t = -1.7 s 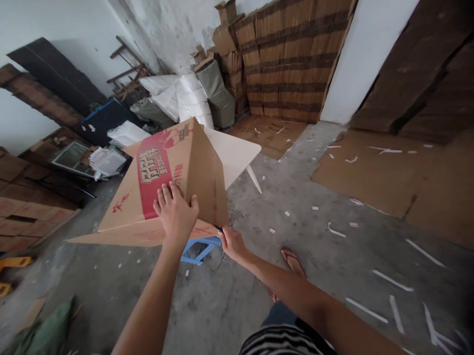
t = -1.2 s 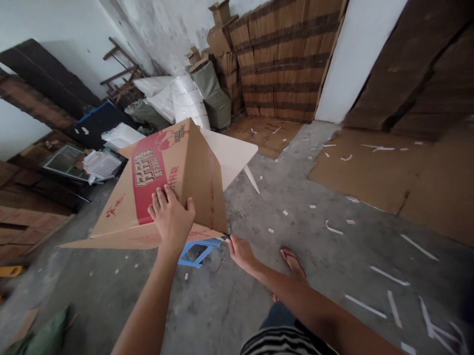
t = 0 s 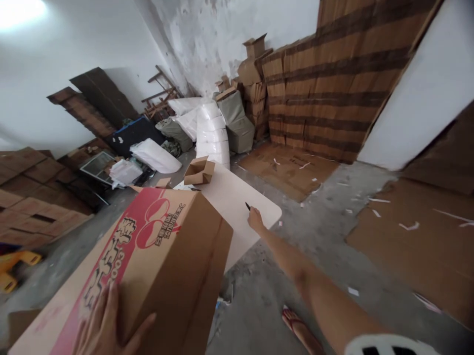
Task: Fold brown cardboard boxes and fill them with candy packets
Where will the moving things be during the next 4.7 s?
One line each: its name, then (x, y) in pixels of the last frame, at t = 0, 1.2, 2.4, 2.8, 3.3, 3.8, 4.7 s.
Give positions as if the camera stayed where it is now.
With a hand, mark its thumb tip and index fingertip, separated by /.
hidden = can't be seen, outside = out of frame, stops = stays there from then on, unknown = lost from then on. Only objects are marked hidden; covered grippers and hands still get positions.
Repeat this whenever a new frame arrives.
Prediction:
large cardboard carton with red print: (141, 276) (151, 263) (122, 291) outside hidden hidden hidden
left hand: (147, 310)/(117, 280) (177, 246)/(152, 228) (147, 271)/(113, 265) (61, 342)/outside unknown
right hand: (249, 212)/(248, 209) (216, 236)/(225, 232) (183, 307)/(182, 304) outside unknown

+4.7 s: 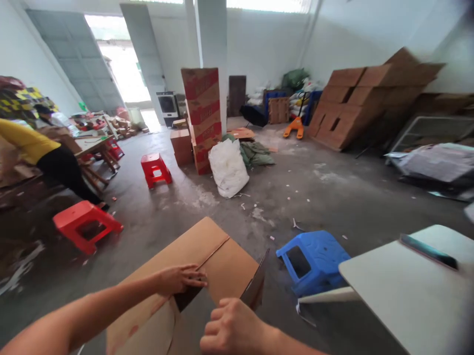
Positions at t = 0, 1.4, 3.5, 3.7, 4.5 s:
large cardboard carton with red print: (189, 291) (250, 219) (318, 115) (328, 103) (323, 109)
left hand: (186, 293)/(190, 299) (270, 226)/(266, 228) (305, 124)/(305, 124) unknown
right hand: (207, 349)/(218, 346) (265, 215)/(267, 223) (328, 105)/(330, 108) (324, 102)/(327, 104) (333, 97)/(334, 99)

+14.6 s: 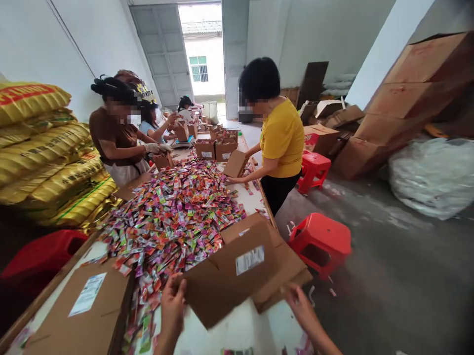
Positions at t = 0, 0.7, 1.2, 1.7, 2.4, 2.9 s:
small brown cardboard box with white label: (230, 271) (197, 329) (201, 319) (198, 327) (203, 324) (212, 317)
left hand: (187, 281)/(184, 276) (140, 291)/(139, 283) (171, 301)/(169, 281) (168, 319)/(172, 309) (187, 331)/(179, 306) (196, 318)/(190, 291)
right hand: (283, 290)/(285, 288) (255, 315)/(236, 303) (230, 310)/(231, 296) (221, 304)/(223, 290) (201, 301)/(205, 298) (193, 306)/(194, 291)

